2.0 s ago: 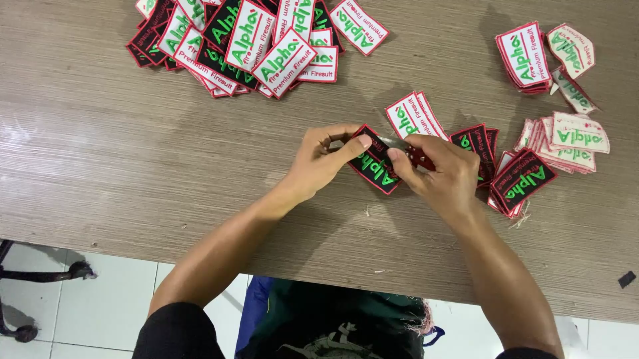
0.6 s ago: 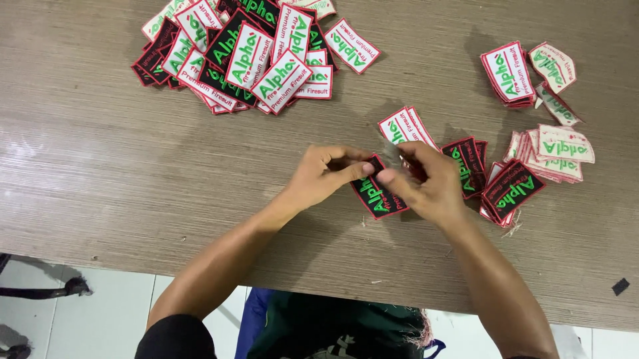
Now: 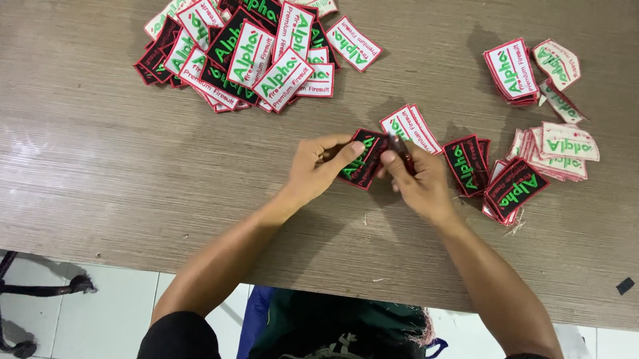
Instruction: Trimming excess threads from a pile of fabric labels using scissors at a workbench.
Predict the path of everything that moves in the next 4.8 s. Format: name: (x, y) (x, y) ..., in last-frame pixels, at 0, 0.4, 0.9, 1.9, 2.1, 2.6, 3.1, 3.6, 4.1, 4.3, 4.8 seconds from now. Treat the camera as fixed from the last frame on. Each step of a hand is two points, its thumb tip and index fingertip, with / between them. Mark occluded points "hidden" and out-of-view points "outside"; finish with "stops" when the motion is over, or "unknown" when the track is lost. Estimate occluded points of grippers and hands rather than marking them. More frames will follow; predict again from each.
red-handled thread snips: (401, 152) (417, 161) (427, 149) (446, 125) (442, 126) (449, 127) (448, 133) (437, 149) (390, 155) stops
black Alpha fabric label: (363, 159) (366, 173) (368, 173) (393, 141) (388, 141) (394, 135) (396, 140) (381, 123) (379, 114) stops
left hand: (360, 146)/(364, 140) (366, 157)/(369, 153) (366, 157)/(369, 151) (372, 161)/(378, 146) (375, 169)/(378, 153) (374, 173)/(374, 146) (363, 152)/(367, 145) (355, 139)/(356, 137) (357, 144)/(356, 139) (357, 144)/(356, 139) (366, 142)/(367, 138)
right hand: (386, 149)/(384, 164) (398, 146)/(390, 157) (409, 141)/(400, 162) (431, 122)/(428, 144) (427, 122)/(425, 143) (434, 123)/(429, 146) (447, 133)/(453, 120) (420, 146)/(441, 136) (381, 153)/(396, 143) (380, 155)/(394, 144) (381, 153)/(389, 151)

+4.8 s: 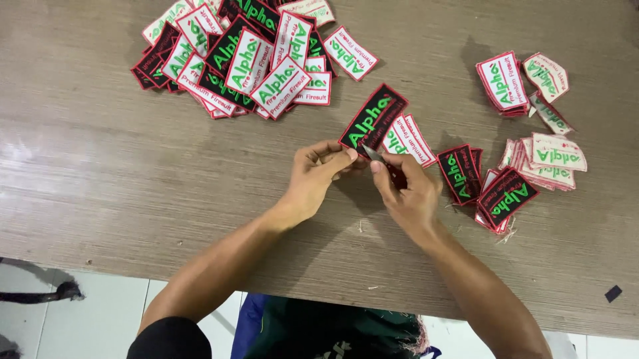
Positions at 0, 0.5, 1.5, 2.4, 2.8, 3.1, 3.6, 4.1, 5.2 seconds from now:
red-handled thread snips: (387, 167) (386, 169) (392, 169) (387, 171) (454, 151) (444, 146) (429, 150) (431, 146) (422, 150)
black Alpha fabric label: (373, 122) (376, 127) (382, 129) (375, 127) (383, 137) (384, 140) (370, 145) (369, 154) (360, 149)
left hand: (363, 151)/(364, 147) (364, 156)/(367, 150) (365, 160)/(365, 152) (364, 163)/(360, 156) (365, 168)/(362, 162) (348, 148)/(363, 146) (329, 123)/(341, 113) (367, 183)/(368, 147) (298, 127)/(351, 141)
right hand: (378, 162)/(385, 160) (372, 167)/(386, 161) (379, 167)/(393, 161) (374, 170)/(388, 164) (418, 144)/(443, 148) (398, 144)/(428, 150) (383, 150)/(411, 156) (406, 141)/(410, 155) (396, 144)/(394, 151)

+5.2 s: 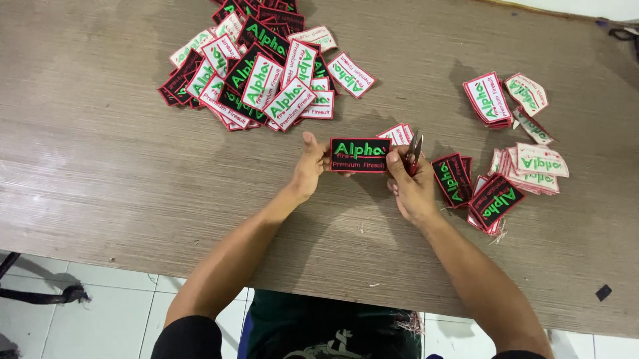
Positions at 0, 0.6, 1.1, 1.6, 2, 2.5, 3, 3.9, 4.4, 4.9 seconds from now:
red-handled thread snips: (414, 155) (414, 152) (412, 154) (406, 152) (408, 151) (437, 144) (445, 126) (429, 142) (418, 155) (403, 164)
black Alpha fabric label: (359, 156) (364, 146) (362, 147) (355, 145) (356, 141) (295, 76) (278, 80) stops
white Alpha fabric label: (395, 136) (395, 136) (395, 136) (395, 136) (395, 136) (395, 136) (415, 134) (396, 137) (390, 149) (369, 166)
left hand: (305, 133)/(351, 147) (286, 129)/(317, 141) (362, 346)/outside unknown
right hand: (391, 150)/(389, 156) (390, 150)/(390, 153) (388, 153)/(388, 154) (383, 151)/(384, 152) (385, 151)/(387, 152) (415, 137)/(408, 141) (424, 119)/(433, 119) (409, 135)/(409, 147) (400, 150)/(403, 149) (382, 158)/(387, 168)

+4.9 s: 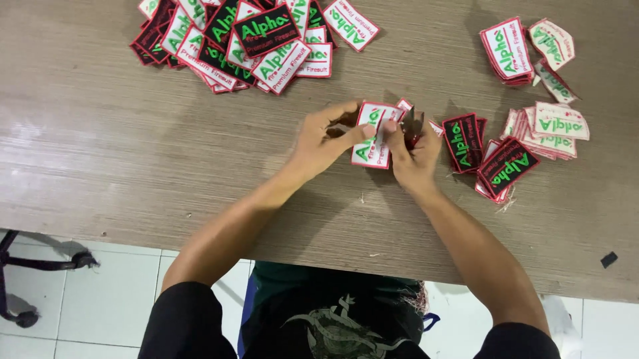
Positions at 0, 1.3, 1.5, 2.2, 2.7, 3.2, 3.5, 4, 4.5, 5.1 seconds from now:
red-handled thread snips: (412, 130) (430, 118) (408, 126) hidden hidden (416, 122) (412, 131) stops
white Alpha fabric label: (376, 136) (394, 84) (381, 91) (374, 87) (376, 89) (380, 95) (388, 99) (396, 141) (385, 130) (387, 128)
left hand: (369, 126)/(366, 105) (388, 121)/(375, 122) (382, 118)/(375, 112) (374, 116)/(369, 114) (376, 119)/(371, 116) (379, 129)/(373, 114) (374, 123)/(367, 107) (381, 133)/(378, 125) (372, 117)/(374, 115) (374, 117)/(375, 114)
right hand: (389, 123)/(394, 135) (399, 112)/(401, 113) (388, 118)/(387, 114) (401, 110)/(395, 131) (400, 113)/(395, 132) (392, 122)/(396, 113) (396, 123)/(398, 120) (394, 124)/(399, 129) (389, 124)/(390, 142) (395, 119)/(394, 140)

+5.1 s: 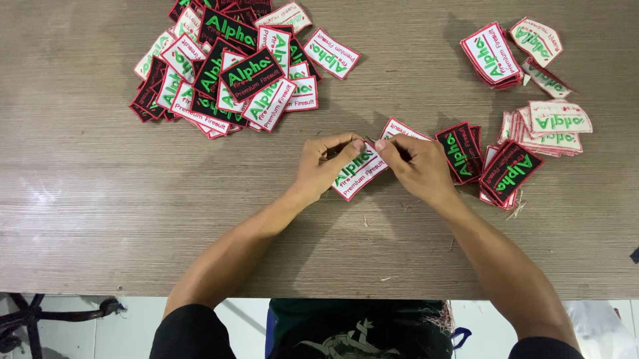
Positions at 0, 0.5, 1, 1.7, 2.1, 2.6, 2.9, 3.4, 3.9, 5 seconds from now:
red-handled thread snips: (402, 153) (436, 121) (451, 115) (415, 139) (382, 147) (417, 142) (383, 175) (399, 144) (403, 143) (402, 132)
white Alpha fabric label: (358, 172) (386, 129) (401, 112) (373, 138) (365, 158) (382, 146) (378, 135) (374, 159) (371, 168) (359, 124)
left hand: (362, 142)/(363, 138) (366, 148)/(368, 143) (337, 137)/(347, 128) (350, 131)/(348, 122) (360, 142)/(362, 136) (318, 120)/(332, 122) (358, 148)/(363, 159) (360, 143)/(364, 137) (363, 145)/(371, 150) (362, 146)/(358, 129)
right hand: (384, 141)/(387, 160) (422, 112)/(415, 127) (435, 108)/(427, 118) (408, 136)/(417, 127) (373, 144)/(387, 139) (397, 130)/(415, 152) (385, 157)/(389, 154) (385, 145)/(403, 138) (386, 145)/(397, 143) (396, 132)/(413, 120)

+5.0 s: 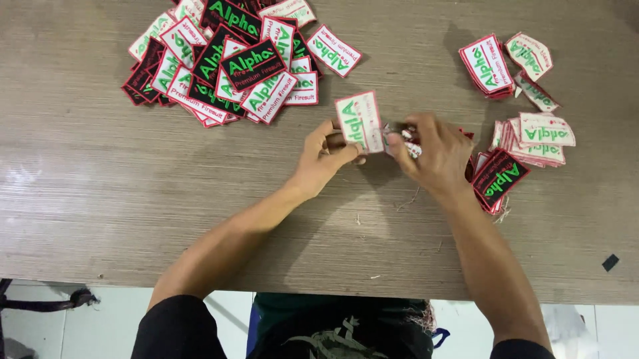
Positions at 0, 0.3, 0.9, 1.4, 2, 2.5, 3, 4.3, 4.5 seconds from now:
red-handled thread snips: (401, 134) (400, 135) (395, 137) (387, 159) (394, 145) (404, 145) (418, 137) (428, 134) (425, 133)
white Alpha fabric label: (359, 123) (361, 124) (366, 128) (367, 129) (350, 112) (359, 118) (387, 108) (375, 137) (374, 137)
left hand: (361, 145)/(358, 128) (360, 144)/(360, 126) (363, 145)/(369, 135) (363, 143)/(363, 136) (350, 131)/(351, 122) (362, 136)/(362, 128) (372, 198)/(367, 190) (344, 161)/(353, 113) (371, 152)/(343, 152)
right hand: (396, 133)/(413, 123) (389, 136)/(409, 127) (387, 137)/(397, 132) (373, 150)/(372, 144) (381, 142)/(395, 138) (383, 144)/(392, 137) (399, 128)/(399, 141) (401, 127)/(408, 118) (398, 128)/(404, 123)

